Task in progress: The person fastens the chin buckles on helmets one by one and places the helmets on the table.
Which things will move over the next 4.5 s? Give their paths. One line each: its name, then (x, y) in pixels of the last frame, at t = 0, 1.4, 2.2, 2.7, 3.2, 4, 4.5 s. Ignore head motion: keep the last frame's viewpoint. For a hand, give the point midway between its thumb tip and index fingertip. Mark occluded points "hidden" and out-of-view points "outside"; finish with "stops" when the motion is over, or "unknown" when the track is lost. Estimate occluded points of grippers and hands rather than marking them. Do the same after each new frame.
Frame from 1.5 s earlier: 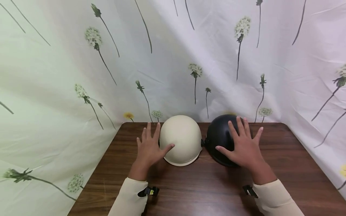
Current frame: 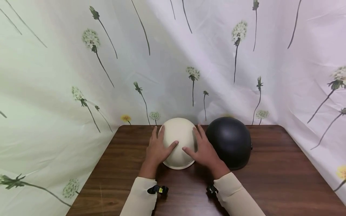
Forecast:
right hand: (181, 136) (179, 143) (177, 144) (175, 143) (175, 143) (175, 141) (182, 137)

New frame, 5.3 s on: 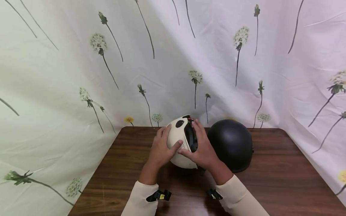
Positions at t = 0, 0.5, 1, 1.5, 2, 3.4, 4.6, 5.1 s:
cream helmet: (182, 142) (179, 141) (177, 142) (177, 145) (177, 148) stops
left hand: (169, 132) (163, 129) (161, 128) (159, 130) (161, 132) (157, 141) (156, 137) (152, 132)
right hand: (179, 136) (176, 142) (177, 144) (180, 144) (182, 145) (188, 142) (190, 139) (195, 136)

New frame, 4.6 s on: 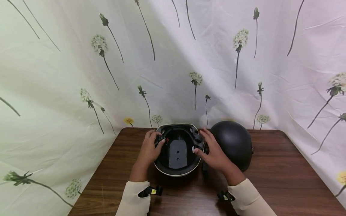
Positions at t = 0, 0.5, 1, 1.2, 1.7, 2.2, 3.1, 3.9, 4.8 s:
left hand: (156, 138) (153, 133) (152, 132) (152, 132) (150, 132) (153, 133) (152, 137) (149, 134) (149, 135)
right hand: (190, 140) (195, 137) (196, 136) (198, 134) (201, 132) (201, 139) (198, 138) (212, 141) (227, 141)

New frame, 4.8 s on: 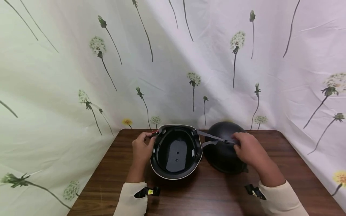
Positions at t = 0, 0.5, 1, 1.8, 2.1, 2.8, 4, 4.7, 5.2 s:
left hand: (147, 136) (146, 136) (145, 136) (146, 131) (146, 132) (147, 132) (150, 132) (155, 135) (157, 136)
right hand: (226, 141) (226, 143) (230, 148) (240, 148) (237, 150) (224, 136) (187, 136) (174, 137) (166, 137)

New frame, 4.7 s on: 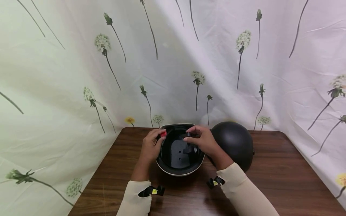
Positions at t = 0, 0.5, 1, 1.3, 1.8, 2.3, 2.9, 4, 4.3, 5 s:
right hand: (178, 136) (170, 135) (166, 137) (165, 138) (163, 138) (168, 137) (180, 138) (189, 142) (190, 143) (191, 145)

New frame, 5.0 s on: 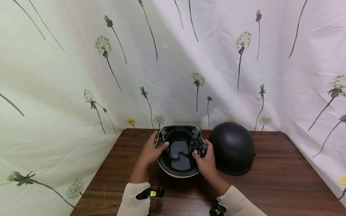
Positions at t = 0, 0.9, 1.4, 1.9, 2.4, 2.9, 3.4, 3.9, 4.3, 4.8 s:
cream helmet: (180, 151) (186, 145) (189, 149) (189, 149) (188, 150) (190, 149) (192, 150) stops
left hand: (155, 137) (161, 138) (168, 149) (163, 151) (163, 151) (167, 152) (169, 151) (176, 147) (184, 143) (188, 142)
right hand: (192, 146) (198, 134) (196, 135) (193, 135) (188, 138) (191, 138) (190, 140) (190, 141) (192, 140) (197, 138)

